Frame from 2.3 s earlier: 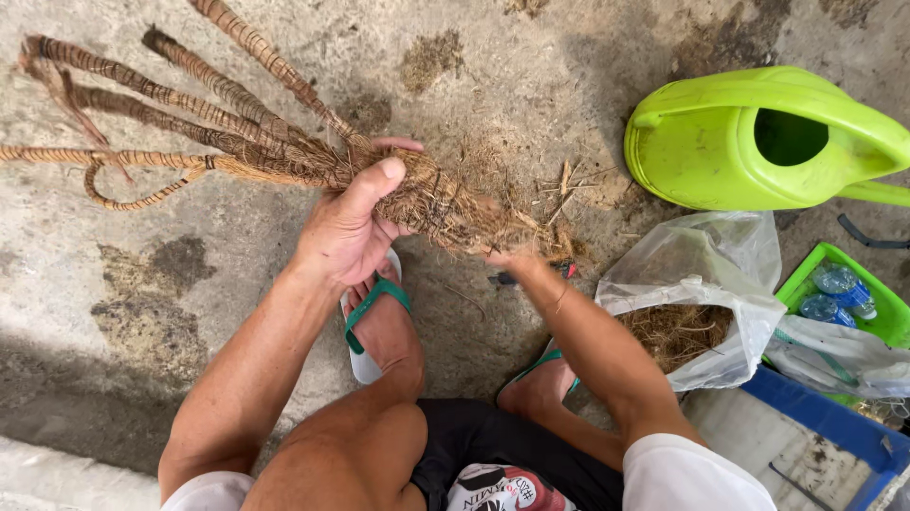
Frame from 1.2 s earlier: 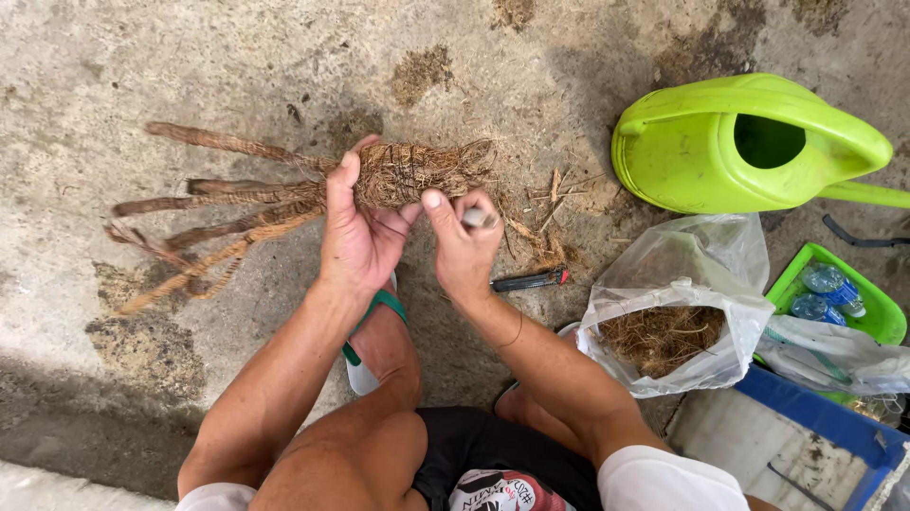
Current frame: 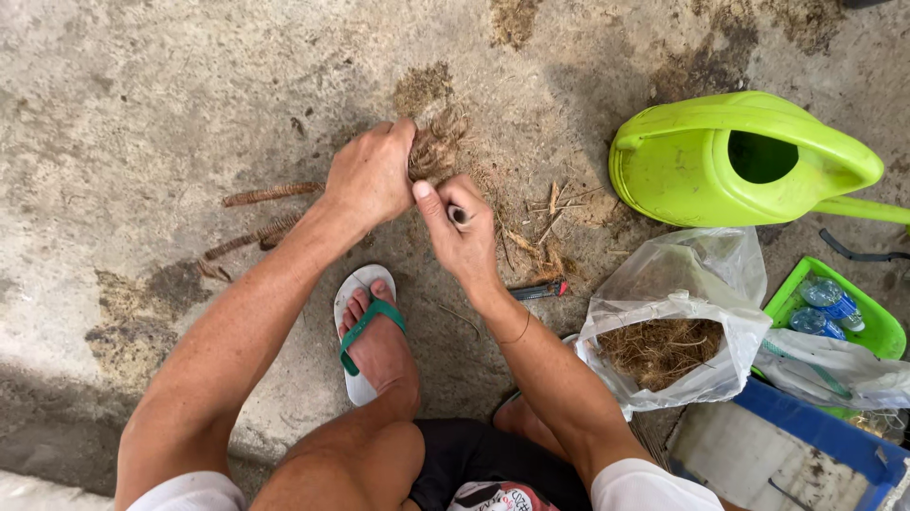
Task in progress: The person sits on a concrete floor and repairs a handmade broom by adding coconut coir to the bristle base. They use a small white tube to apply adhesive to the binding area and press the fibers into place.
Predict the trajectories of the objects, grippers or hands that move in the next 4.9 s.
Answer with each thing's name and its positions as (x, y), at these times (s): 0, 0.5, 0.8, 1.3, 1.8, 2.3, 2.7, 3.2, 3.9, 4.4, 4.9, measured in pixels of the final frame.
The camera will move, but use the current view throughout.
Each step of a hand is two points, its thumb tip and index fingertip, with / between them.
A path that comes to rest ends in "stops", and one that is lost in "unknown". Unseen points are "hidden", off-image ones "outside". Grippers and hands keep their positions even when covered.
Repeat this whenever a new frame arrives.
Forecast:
brown coir bundle with wrapped branches: (341, 192) (323, 186) (322, 186) (329, 199) (317, 244) (313, 214) (313, 199) (311, 197) (307, 249) (312, 249) (314, 217)
small white tube with black thread: (458, 214) (435, 246) (432, 265) (487, 238) (491, 182) (441, 227) (452, 286) (474, 250) (467, 216) (461, 192) (447, 275)
left hand: (417, 183)/(400, 145) (400, 188)/(386, 157) (409, 187)/(385, 156) (399, 177)/(374, 121) (414, 269)/(429, 241) (397, 184)/(393, 162) (413, 188)/(383, 160) (404, 198)/(389, 174) (423, 276)/(421, 249) (417, 262)/(408, 222) (437, 190)/(384, 176)
right hand: (420, 185)/(438, 216) (403, 232)/(431, 255) (400, 249)/(432, 275) (441, 232)/(465, 255) (459, 201)/(481, 203) (409, 221)/(445, 239) (421, 264)/(452, 280) (435, 249)/(449, 268) (440, 243)/(449, 230) (436, 212)/(462, 214) (410, 272)/(439, 282)

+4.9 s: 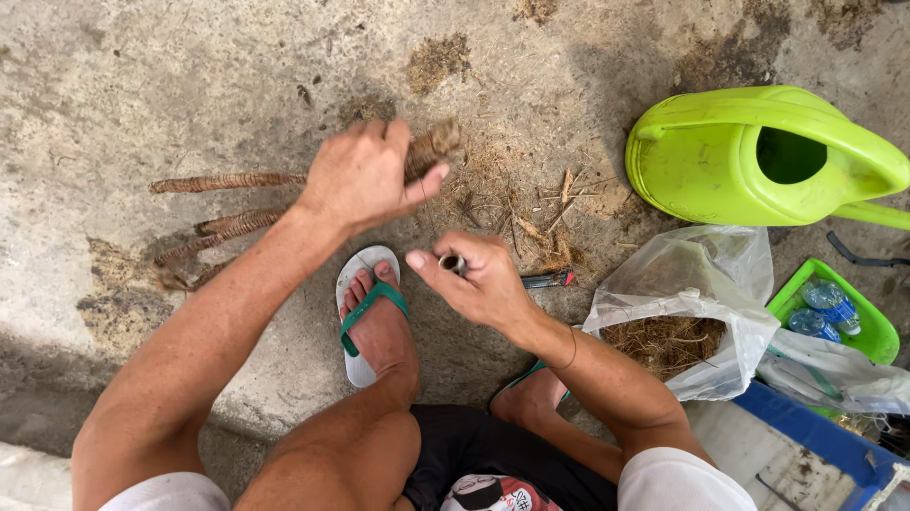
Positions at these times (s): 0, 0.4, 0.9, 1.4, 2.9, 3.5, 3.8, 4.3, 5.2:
brown coir bundle with wrapped branches: (313, 196) (316, 203) (313, 251) (317, 226) (332, 223) (336, 204) (335, 204) (335, 216) (339, 220)
small white tube with black thread: (452, 264) (488, 210) (467, 147) (459, 194) (441, 188) (426, 168) (428, 165) (420, 176) (425, 211)
left hand: (444, 172)/(388, 154) (433, 201)/(388, 177) (466, 309)/(418, 237) (441, 249)/(384, 194) (435, 173)/(388, 179) (432, 129)/(389, 146) (434, 131)/(390, 138) (411, 120)/(384, 147) (404, 107)/(389, 145)
right hand: (413, 259)/(444, 271) (481, 209)/(482, 239) (447, 148)/(455, 171) (448, 190)/(437, 186) (437, 187)/(425, 173) (411, 199)/(456, 139) (411, 190)/(447, 144) (411, 203)/(427, 158) (415, 213)/(422, 200)

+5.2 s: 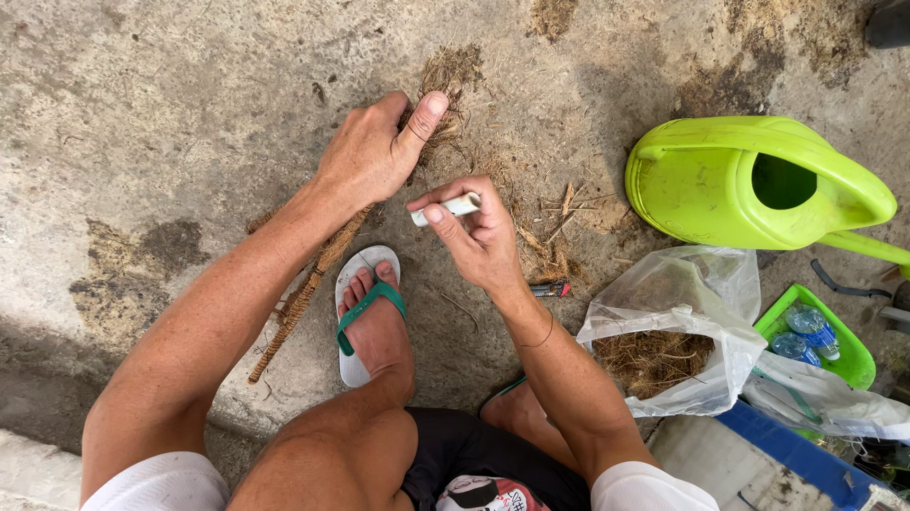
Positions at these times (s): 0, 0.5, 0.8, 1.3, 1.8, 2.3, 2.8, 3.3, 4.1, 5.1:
brown coir bundle with wrapped branches: (355, 213) (358, 212) (360, 211) (359, 206) (360, 211) (358, 207) (353, 207) (337, 195) (380, 220) (385, 207)
small white tube with black thread: (445, 210) (502, 169) (481, 147) (470, 150) (470, 157) (455, 161) (418, 206) (470, 203) (483, 199) (474, 193)
left hand: (434, 107)/(408, 144) (435, 108)/(404, 140) (450, 122)/(407, 146) (459, 132)/(413, 147) (456, 129)/(414, 148) (457, 123)/(413, 141) (438, 115)/(402, 134) (406, 86)/(383, 116) (438, 141)/(417, 124) (462, 179)/(429, 151)
right hand: (436, 211)/(443, 199) (519, 168)/(506, 152) (489, 148)/(487, 135) (459, 144)/(488, 102) (474, 152)/(475, 140) (437, 176)/(468, 115) (416, 227)/(431, 162) (465, 220)/(459, 179) (446, 178)/(468, 198) (450, 173)/(454, 202)

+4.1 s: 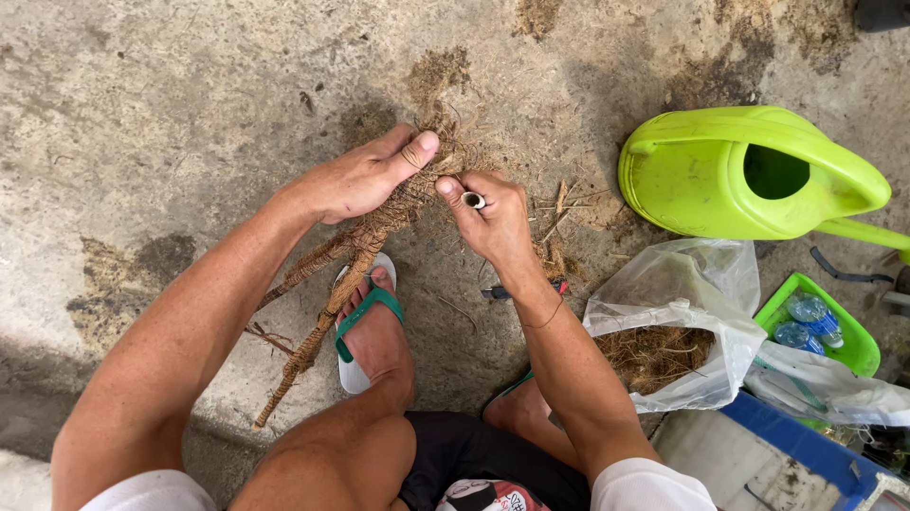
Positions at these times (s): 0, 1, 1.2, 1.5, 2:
brown coir bundle with wrapped branches: (373, 227) (378, 214) (352, 208) (326, 189) (300, 122)
small white tube with black thread: (473, 202) (465, 197) (453, 206) (443, 235) (366, 375)
left hand: (425, 146)/(406, 131) (452, 182)/(419, 158) (439, 150)/(405, 136) (417, 131)/(381, 137) outside
right hand: (436, 183)/(459, 201) (440, 177)/(445, 206) (427, 186)/(444, 220) (419, 209)/(438, 237) (357, 338)/(370, 350)

